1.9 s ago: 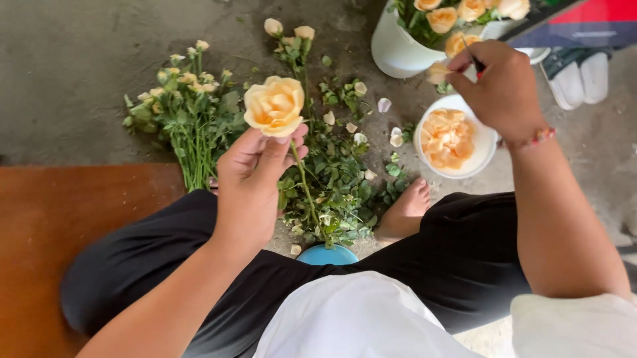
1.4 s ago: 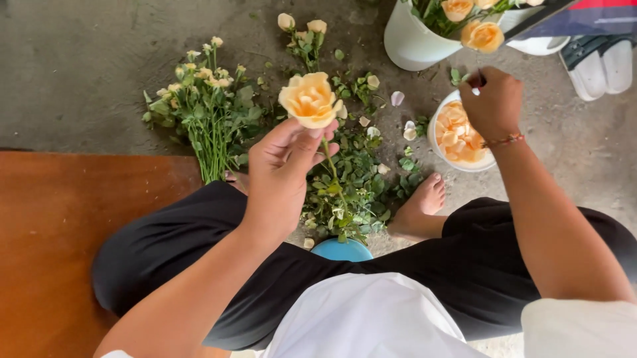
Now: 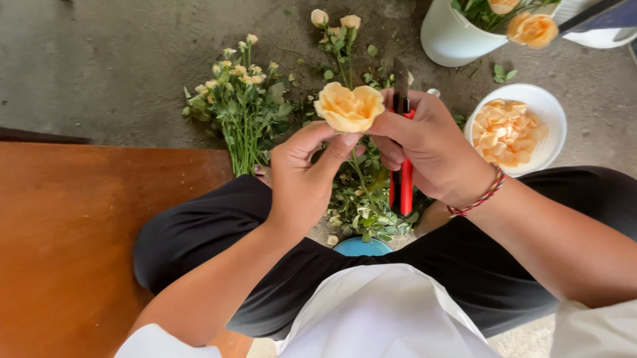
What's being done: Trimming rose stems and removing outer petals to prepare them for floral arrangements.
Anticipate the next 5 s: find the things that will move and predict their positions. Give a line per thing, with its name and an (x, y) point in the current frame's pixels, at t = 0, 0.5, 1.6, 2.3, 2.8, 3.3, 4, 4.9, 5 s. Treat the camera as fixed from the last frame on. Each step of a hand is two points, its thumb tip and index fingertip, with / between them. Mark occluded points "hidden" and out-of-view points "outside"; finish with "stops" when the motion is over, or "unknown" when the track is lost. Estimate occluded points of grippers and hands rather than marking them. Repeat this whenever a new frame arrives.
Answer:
peach rose with stem: (350, 124) (327, 117) (342, 123) (317, 113) (251, 96) (259, 83) (293, 64) (297, 68) (298, 68)
red utility knife: (401, 139) (417, 126) (427, 132) (468, 107) (498, 163) (390, 159) (396, 153) (389, 179) (390, 177)
peach rose petal: hidden hidden (377, 120) (413, 86) (497, 103) hidden hidden hidden hidden
left hand: (351, 140)/(358, 123) (334, 131)/(328, 120) (343, 137)/(343, 124) (323, 129)/(331, 116) (228, 86)/(239, 66) (219, 83)/(223, 53) (326, 117)/(324, 120) (320, 116)/(328, 109) (319, 116)/(326, 110)
right hand: (361, 121)/(364, 122) (381, 124)/(387, 139) (375, 121)/(376, 87) (429, 86)/(432, 89) (483, 105)/(491, 104) (348, 162)/(342, 168) (355, 153)/(356, 147) (349, 176)/(350, 170) (350, 177)/(352, 169)

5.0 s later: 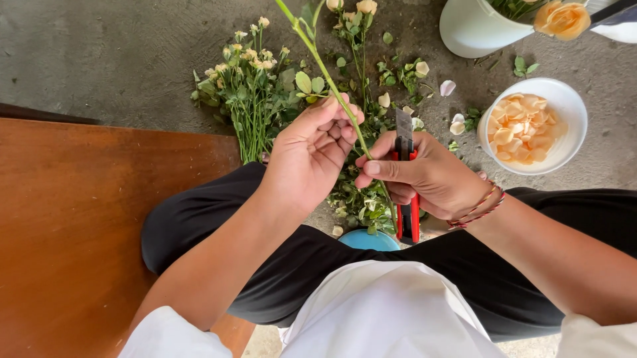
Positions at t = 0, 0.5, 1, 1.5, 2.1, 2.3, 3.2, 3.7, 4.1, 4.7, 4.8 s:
peach rose with stem: (315, 53) (374, 55) (412, 56) (389, 146) (312, 143) (292, 154) (282, 161) (280, 165) (281, 171) (271, 175) (269, 174)
red utility knife: (405, 171) (422, 160) (444, 151) (441, 157) (433, 177) (431, 173) (409, 170) (411, 168) (411, 159) (412, 147) (413, 143)
left hand: (334, 104)/(342, 98) (336, 105)/(343, 107) (409, 173)/(421, 151) (370, 151)/(393, 140) (378, 162)/(403, 146) (385, 168)/(403, 148) (382, 164)/(397, 153) (381, 162)/(398, 151) (380, 158)/(393, 147) (372, 150)/(382, 140) (371, 150)/(381, 139)
right hand: (364, 169)/(366, 161) (387, 144)/(382, 145) (409, 111)/(417, 122) (442, 107)/(421, 98) (413, 188)/(408, 121) (412, 185)/(405, 120) (400, 188)/(393, 125) (404, 186)/(393, 116) (406, 179)/(395, 106) (401, 162)/(402, 86) (401, 159)/(401, 85)

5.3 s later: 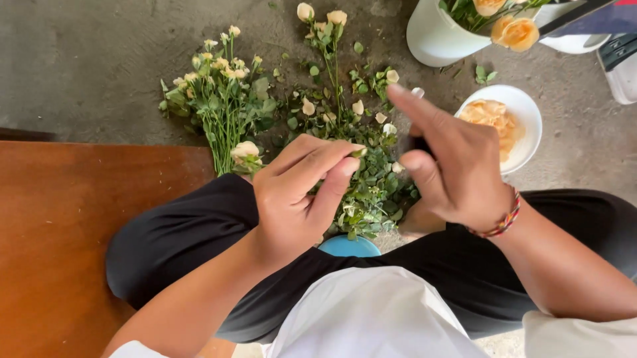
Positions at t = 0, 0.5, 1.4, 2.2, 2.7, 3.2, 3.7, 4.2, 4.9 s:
peach rose with stem: (250, 161) (237, 164) (259, 157) (260, 151) (260, 148) (280, 111) (309, 107) (351, 86) (544, 108)
red utility knife: (418, 145) (414, 149) (406, 157) (377, 172) (401, 130) (400, 117) (374, 156) (402, 141) (533, 149)
left hand: (349, 162)/(358, 147) (350, 163)/(360, 158) (350, 166)/(365, 157) (356, 172)/(372, 176) (393, 217)/(384, 209) (377, 215)/(366, 233) (351, 224)/(349, 238) (384, 223)/(391, 217) (377, 222)/(403, 221)
right hand: (409, 159)/(397, 93) (374, 187)/(353, 128) (400, 171)/(379, 110) (380, 165)/(362, 121) (367, 135)/(405, 133) (368, 107)/(364, 114) (327, 152)/(323, 139) (362, 117)/(363, 115) (576, 98)/(577, 99)

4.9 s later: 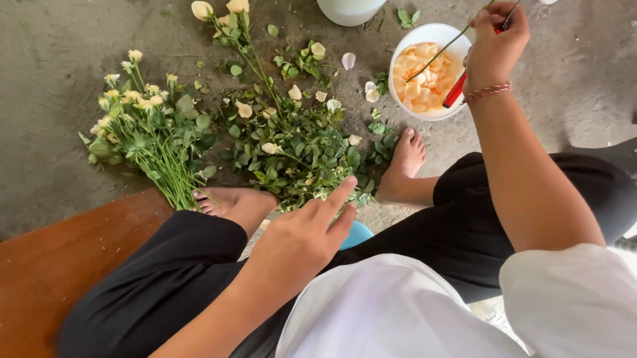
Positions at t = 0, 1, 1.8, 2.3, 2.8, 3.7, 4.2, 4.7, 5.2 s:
peach rose with stem: (247, 38) (247, 38) (247, 38) (247, 38) outside (208, 158) (270, 160) (228, 196) (185, 234)
red utility knife: (463, 82) (436, 33) (294, 94) (290, 89) (285, 81) (340, 175) (296, 174) (286, 169) (284, 163)
left hand: (319, 217)/(343, 209) (308, 213)/(321, 203) (304, 225)/(311, 197) (314, 223)/(312, 195) (295, 207)/(305, 219) (290, 189)/(302, 175) (248, 182)/(282, 152) (255, 196)/(284, 184) (250, 188)/(267, 204)
right hand: (487, 16)/(487, 17) outside (285, 95)/(300, 105) (281, 102)/(283, 104) (236, 80)/(241, 66) (292, 157)/(288, 149) (288, 189)/(262, 131) (287, 187)/(258, 128) (288, 174)/(257, 121)

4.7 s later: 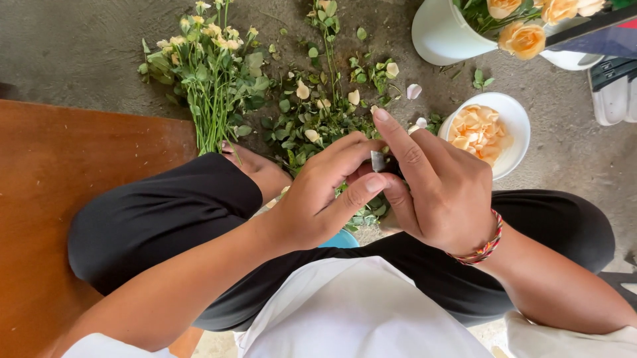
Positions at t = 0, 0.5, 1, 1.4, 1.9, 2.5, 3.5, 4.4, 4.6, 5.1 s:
peach rose with stem: (326, 163) (273, 179) (383, 151) (381, 148) (272, 189) (271, 198) (272, 183) (268, 174) (273, 162) (278, 186)
red utility knife: (390, 164) (393, 157) (389, 162) (389, 162) (406, 148) (398, 165) (478, 107) (517, 62) (430, 151) (391, 183)
left hand: (379, 175)/(386, 176) (373, 166)/(363, 187) (376, 170)/(385, 173) (374, 166)/(365, 187) (381, 174)/(390, 173) (367, 163)/(373, 155) (372, 177)/(374, 172) (374, 190)/(374, 179) (368, 177)/(377, 168) (370, 176)/(384, 172)
right hand: (383, 179)/(384, 117) (392, 169)/(387, 111) (380, 174)/(384, 114) (384, 175)/(381, 117) (409, 149)/(403, 104) (388, 176)/(389, 110) (480, 126)/(480, 56) (519, 81)/(500, 19) (430, 168)/(408, 104) (398, 200)/(373, 139)

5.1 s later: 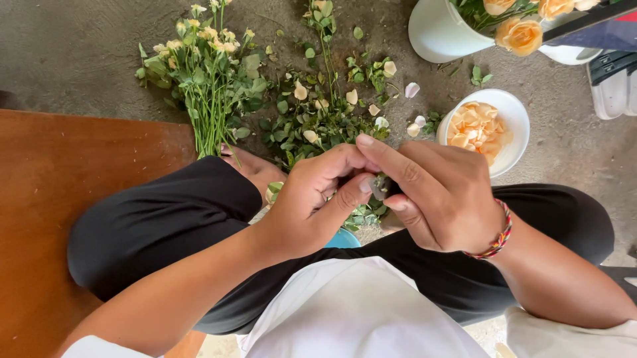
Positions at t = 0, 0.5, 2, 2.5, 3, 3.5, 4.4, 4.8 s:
peach rose with stem: (276, 193) (290, 170) (359, 63) (350, 72) (357, 85) (391, 103) (397, 107) (395, 108)
red utility knife: (389, 187) (453, 142) (411, 133) (402, 146) (431, 130) (403, 154) (406, 155) (396, 160)
left hand: (368, 181)/(382, 176) (381, 210)/(393, 209) (407, 243)/(385, 244) (335, 122)/(328, 98) (351, 138)/(351, 136) (364, 158)/(363, 152) (364, 158)/(366, 153) (363, 160)/(360, 163)
right hand: (396, 204)/(370, 143) (440, 105)/(415, 73) (358, 144)/(353, 130) (362, 152)/(354, 142) (420, 146)/(389, 104) (406, 160)/(378, 138) (414, 162)/(379, 134) (390, 172)/(376, 130)

